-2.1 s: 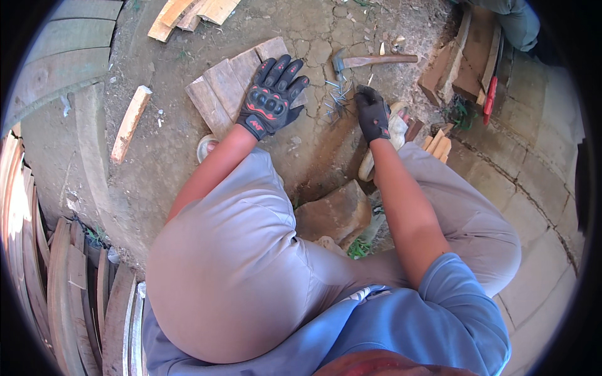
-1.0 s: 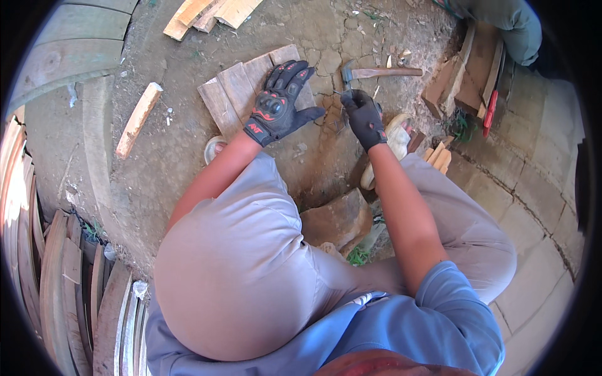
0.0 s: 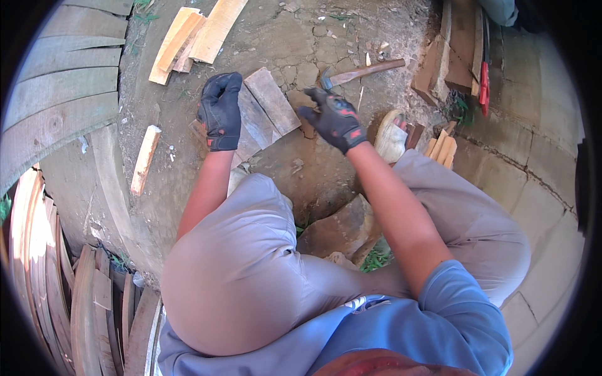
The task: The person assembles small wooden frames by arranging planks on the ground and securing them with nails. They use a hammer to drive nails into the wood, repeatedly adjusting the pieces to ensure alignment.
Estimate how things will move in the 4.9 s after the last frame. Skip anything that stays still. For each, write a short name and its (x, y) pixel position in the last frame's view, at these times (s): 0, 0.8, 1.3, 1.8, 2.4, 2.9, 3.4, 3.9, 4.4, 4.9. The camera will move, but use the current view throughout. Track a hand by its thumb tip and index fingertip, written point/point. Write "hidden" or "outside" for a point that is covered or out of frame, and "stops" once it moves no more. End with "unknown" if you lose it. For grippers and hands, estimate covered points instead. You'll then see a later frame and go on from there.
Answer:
claw hammer with wooden handle: (357, 72) (357, 72) (357, 72) (357, 72) (357, 72) (356, 72) (358, 88) (308, 77) (299, 88) (298, 87)
left hand: (238, 78)/(236, 78) (249, 77)/(248, 74) (252, 73)/(249, 72) (256, 72)/(253, 67) (255, 73)/(255, 70) (264, 79)/(269, 70) (268, 79)/(274, 71) (272, 74)/(272, 67) stops
right hand: (303, 110)/(308, 90) (270, 116)/(269, 90) (271, 116)/(270, 90) (270, 116)/(270, 90) (270, 115)/(269, 90) (343, 84)/(338, 68) (354, 96)/(358, 84) (306, 98)/(312, 73) (305, 108)/(308, 85) (302, 105)/(304, 81)

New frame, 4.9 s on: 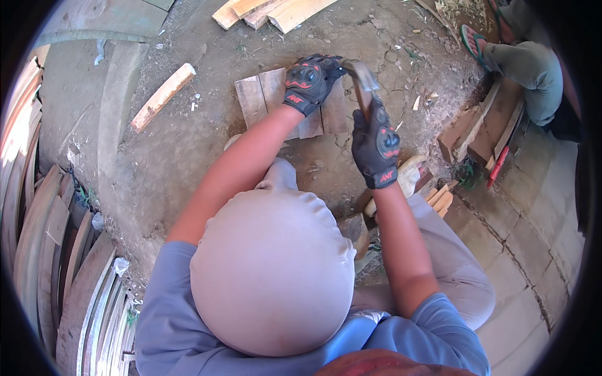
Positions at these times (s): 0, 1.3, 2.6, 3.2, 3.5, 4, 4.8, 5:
claw hammer with wooden handle: (365, 99) (362, 94) (383, 96) (375, 98) (371, 95) (366, 96) (382, 101) (375, 109)
left hand: (341, 72)/(340, 63) (340, 71)/(339, 65) (343, 72)/(339, 64) (341, 74)/(342, 66) (343, 72)/(340, 65) (343, 73)/(341, 67) (343, 77)/(341, 69) (341, 82)/(333, 51)
right hand: (360, 116)/(372, 96) (360, 115)/(372, 95) (368, 113)/(382, 100) (363, 112)/(374, 104) (362, 109)/(373, 99) (361, 112)/(373, 104) (360, 112)/(376, 110) (350, 110)/(364, 112)

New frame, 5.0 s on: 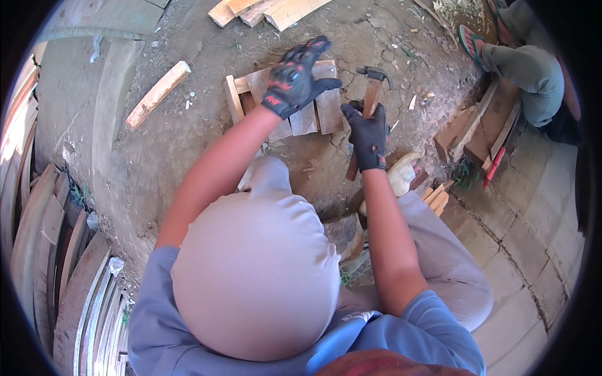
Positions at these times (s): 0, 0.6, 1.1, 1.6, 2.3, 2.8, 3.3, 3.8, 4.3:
claw hammer with wooden handle: (369, 107) (354, 100) (352, 102) (358, 103) (382, 109) (381, 109) (374, 96) (370, 105) (377, 109)
short grey-brown plank: (328, 99) (330, 80) (329, 80) (331, 84) (335, 89) (332, 88) (328, 81) stops
left hand: (335, 80)/(327, 49) (323, 135)/(340, 112) (324, 132)/(339, 112) (322, 130)/(339, 112) (319, 129)/(339, 110) (322, 130)/(339, 109) (333, 129)/(342, 113) stops
right hand: (344, 108)/(358, 110) (337, 97)/(346, 98) (335, 99)/(340, 102) (348, 95)/(347, 100) (376, 97)/(371, 102) (374, 98)/(372, 103) (367, 113)/(373, 108) (359, 126)/(368, 119) (357, 122)/(368, 116)

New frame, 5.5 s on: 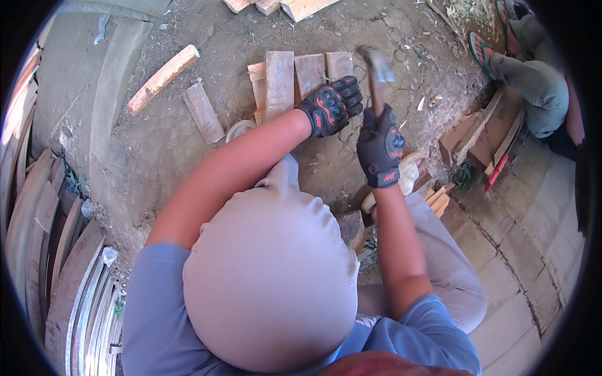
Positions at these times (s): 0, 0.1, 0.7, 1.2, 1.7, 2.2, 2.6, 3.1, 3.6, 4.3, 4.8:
claw hammer with wooden handle: (378, 94) (409, 104) (387, 92) (376, 78) (383, 84) (403, 103) (404, 100) (394, 100) (389, 100) (382, 99) (393, 105)
right hand: (367, 114)/(377, 108) (376, 116)/(386, 109) (367, 90)/(373, 98) (357, 73)/(363, 79) (366, 78)/(370, 88) (386, 97)/(389, 108) (386, 96)/(390, 107) (377, 96)/(379, 108) (374, 100)/(380, 109) (376, 115)/(385, 110) (378, 117)/(385, 110)

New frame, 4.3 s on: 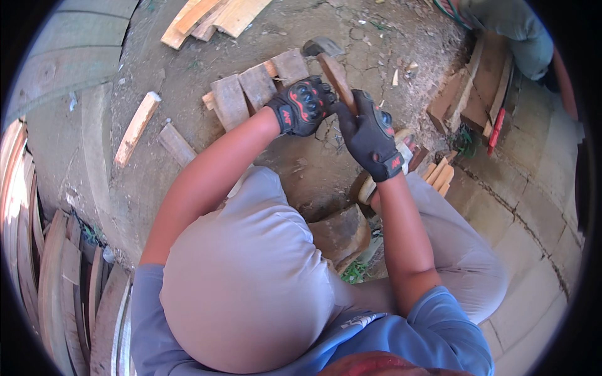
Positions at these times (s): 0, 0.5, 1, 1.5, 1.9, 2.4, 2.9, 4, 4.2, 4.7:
claw hammer with wooden handle: (342, 89) (355, 92) (353, 73) (365, 83) (340, 86) (363, 76) (354, 80) (341, 74) (389, 78) (329, 77)
left hand: (322, 115)/(325, 111) (322, 117)/(326, 112) (327, 113)/(330, 108) (325, 114)/(330, 108) (324, 116)/(327, 109) (323, 110)/(328, 107) (328, 114)/(331, 110) (325, 115)/(330, 111) (324, 114)/(328, 108) (323, 112)/(335, 104)
right hand: (339, 109)/(350, 99) (343, 110)/(348, 100) (348, 102)/(354, 88) (351, 100)/(359, 90) (349, 105)/(356, 93) (352, 99)/(360, 90) (345, 104)/(350, 92) (341, 102)/(350, 97) (350, 99)/(361, 91) (342, 104)/(351, 92)

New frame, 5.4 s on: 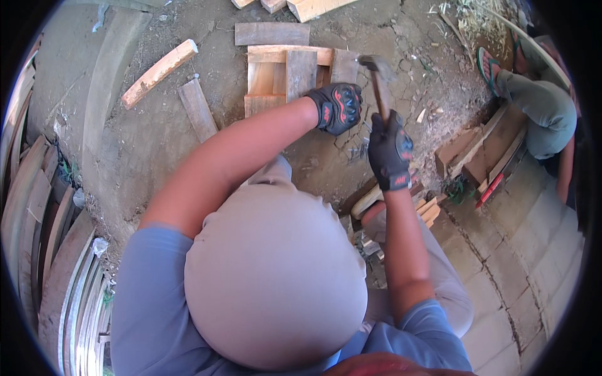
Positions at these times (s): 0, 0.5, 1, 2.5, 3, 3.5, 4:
claw hammer with wooden handle: (381, 97) (418, 114) (379, 87) (408, 93) (382, 71) (436, 58) (403, 50)
left hand: (348, 117)/(343, 114) (348, 116)/(344, 113) (349, 120)/(345, 117) (271, 102)/(266, 88) (282, 117)/(266, 86) (284, 116)/(266, 82) (284, 112)/(266, 79)
right hand: (379, 117)/(386, 117) (379, 111)/(388, 111) (373, 109)/(382, 110) (380, 111)/(392, 108) (378, 94)/(388, 100) (408, 86)/(414, 93) (396, 74)/(405, 77)

